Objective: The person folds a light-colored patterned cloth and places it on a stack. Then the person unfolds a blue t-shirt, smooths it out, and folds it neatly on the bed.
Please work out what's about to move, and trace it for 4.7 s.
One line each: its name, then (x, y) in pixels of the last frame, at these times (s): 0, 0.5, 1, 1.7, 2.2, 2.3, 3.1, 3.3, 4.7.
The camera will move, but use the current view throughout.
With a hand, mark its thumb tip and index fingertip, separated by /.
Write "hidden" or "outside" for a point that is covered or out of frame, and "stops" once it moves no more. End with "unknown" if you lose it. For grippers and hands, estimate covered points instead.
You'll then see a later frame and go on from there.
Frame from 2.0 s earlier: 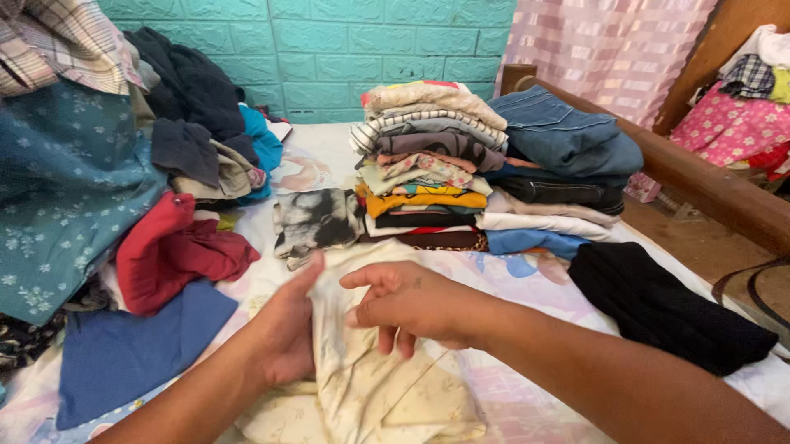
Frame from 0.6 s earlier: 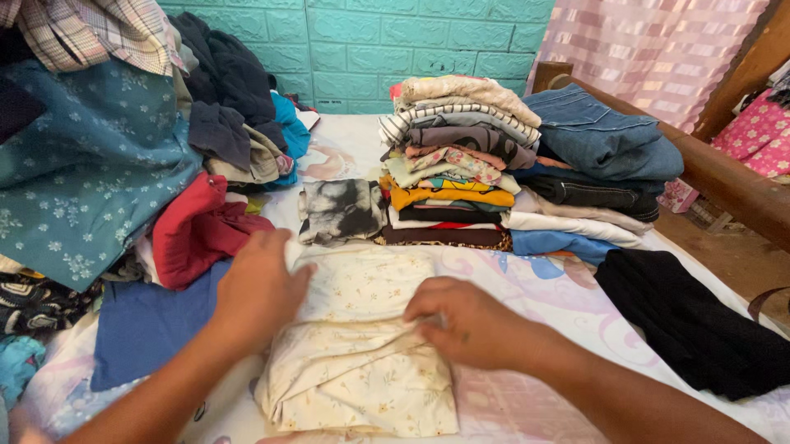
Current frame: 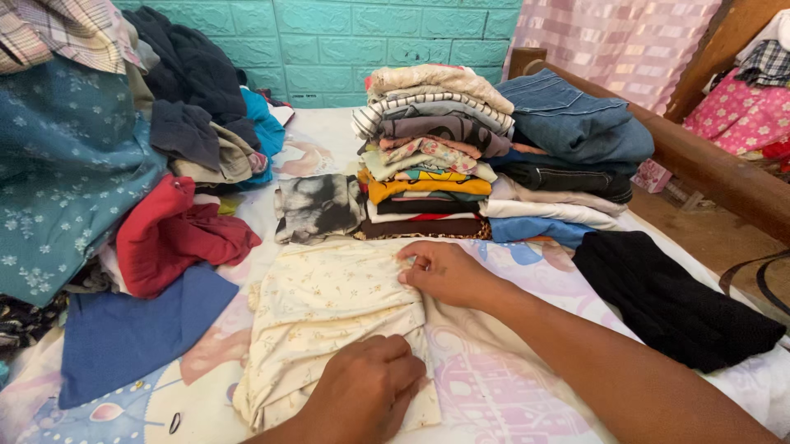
cream floral cloth: (333, 335) (339, 337) (341, 332) (342, 332) (341, 336) (338, 333) (338, 336) (340, 336) (344, 348)
left hand: (416, 388)/(415, 382) (415, 375)/(415, 372) (425, 374)/(416, 358) (411, 377)/(416, 367) (419, 394)/(422, 382) (418, 356)/(411, 343) (401, 422)/(396, 392) (401, 390)/(410, 378) (344, 272)/(328, 258)
right hand: (406, 280)/(404, 265) (399, 267)/(409, 268) (407, 252)/(415, 250) (409, 298)/(409, 297) (405, 265)/(415, 265) (408, 272)/(420, 267) (409, 275)/(418, 274) (407, 281)/(423, 277) (406, 420)/(408, 398)

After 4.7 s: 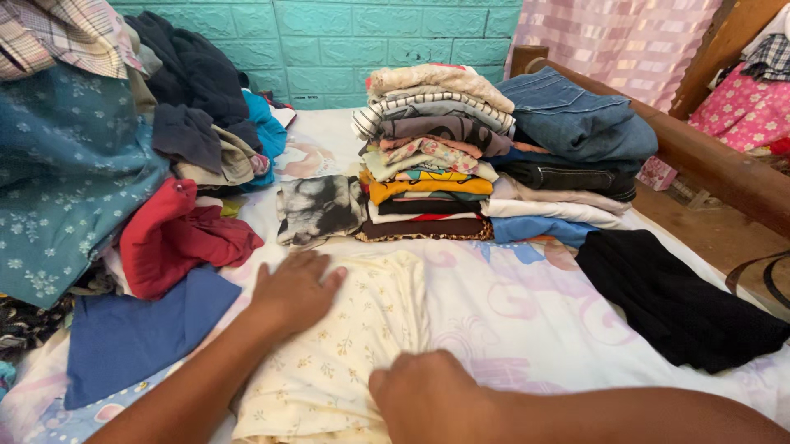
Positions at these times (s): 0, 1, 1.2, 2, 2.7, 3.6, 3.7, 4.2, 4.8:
cream floral cloth: (339, 348) (351, 351) (346, 346) (347, 343) (344, 321) (373, 312) (377, 295) (485, 308) (697, 287)
left hand: (338, 272)/(323, 258) (369, 328)/(358, 283) (369, 370)/(355, 307) (304, 308)/(273, 300) (288, 318)/(282, 313) (308, 297)/(343, 289) (305, 273)/(342, 267) (422, 273)/(445, 272) (637, 260)/(647, 251)
right hand: (401, 419)/(403, 396) (376, 292)/(389, 287) (374, 310)/(385, 304) (405, 288)/(426, 255) (407, 311)/(412, 271) (425, 259)/(393, 267) (446, 238)/(404, 254) (508, 258)/(480, 268) (732, 242)/(683, 248)

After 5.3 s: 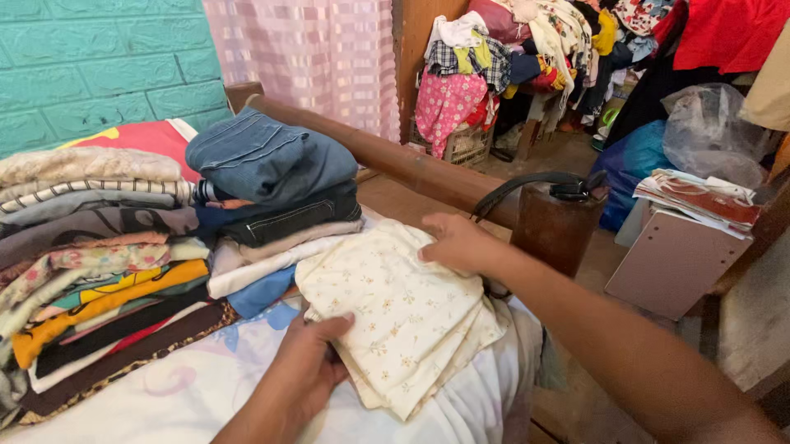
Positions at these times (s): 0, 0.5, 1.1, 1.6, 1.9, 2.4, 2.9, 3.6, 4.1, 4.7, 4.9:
cream floral cloth: (401, 311) (386, 293) (384, 307) (331, 338) stops
left hand: (349, 319)/(334, 303) (401, 355)/(373, 297) (377, 303)/(333, 266) (311, 423)/(280, 350) outside outside outside outside outside outside outside
right hand: (416, 252)/(414, 222) (395, 326)/(392, 273) (380, 301)/(381, 259) (393, 326)/(398, 277) (328, 434)/(314, 372) outside outside outside outside outside outside

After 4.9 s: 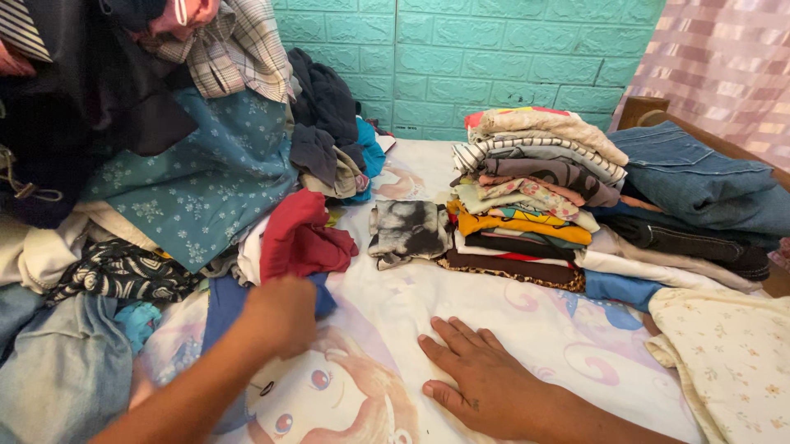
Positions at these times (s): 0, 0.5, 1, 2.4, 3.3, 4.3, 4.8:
blue t-shirt: (235, 308) (259, 246) (304, 330) (369, 358) (341, 343) (389, 282) (425, 375)
left hand: (302, 323)/(297, 304) (236, 225)/(242, 214) (270, 246)/(302, 218) (394, 303)/(403, 321) (267, 222)/(296, 234) (179, 214)/(204, 219) (335, 267)/(323, 227)
right hand: (430, 387)/(424, 340) (430, 388)/(425, 342) (434, 398)/(414, 312) (449, 340)/(457, 286) (449, 376)/(457, 370) (706, 243)/(657, 228) (588, 272)/(577, 277)

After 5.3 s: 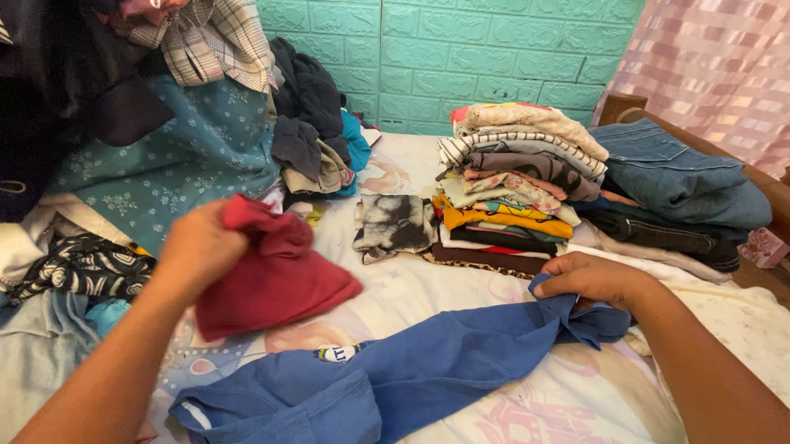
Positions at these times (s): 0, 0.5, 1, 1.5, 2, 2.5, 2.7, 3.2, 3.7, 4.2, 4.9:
blue t-shirt: (407, 368) (409, 371) (422, 351) (379, 320) (385, 320) (386, 307) (384, 307) (388, 324) (390, 344) (391, 302) (406, 271)
red garment: (272, 277) (176, 305) (150, 291) stops
left hand: (238, 235)/(240, 217) (204, 234)/(214, 197) (387, 351)/(383, 341) (344, 302)/(337, 303) (353, 364)/(349, 295) (330, 308)/(334, 309) (324, 277)/(329, 283) (356, 313)/(375, 316) (333, 413)/(387, 369) (288, 268)/(288, 274) (260, 223)/(289, 225)
right hand: (538, 291)/(538, 294) (534, 290)/(535, 296) (592, 224)/(558, 218) (547, 287)/(554, 289) (538, 291)/(542, 278) (597, 234)/(578, 230) (601, 253)/(587, 249) (543, 293)/(546, 270) (484, 313)/(488, 307) (551, 300)/(552, 283) (631, 249)/(595, 237)

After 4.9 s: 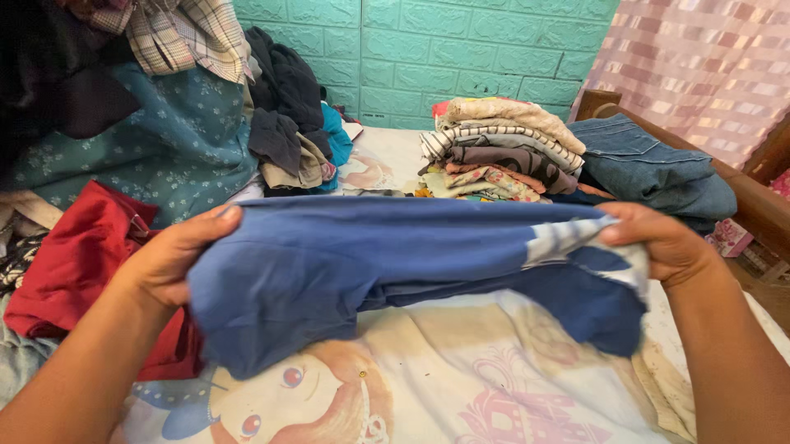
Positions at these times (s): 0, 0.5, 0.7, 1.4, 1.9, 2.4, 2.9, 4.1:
blue t-shirt: (389, 259) (403, 345) (374, 347) (397, 325) (421, 329) (378, 315) (385, 331) (411, 376)
left hand: (239, 212)/(270, 214) (319, 262)/(330, 266) (331, 265)/(342, 267) (306, 250)/(332, 251) (357, 337)/(378, 263) (259, 211)/(282, 223) (256, 224)/(263, 221) (352, 339)/(355, 337)
right hand: (606, 234)/(572, 224) (498, 288)/(498, 260) (405, 417)/(373, 344) (475, 248)/(446, 259) (434, 275)/(422, 288) (412, 367)/(408, 314) (443, 385)/(423, 357) (468, 335)/(458, 326)

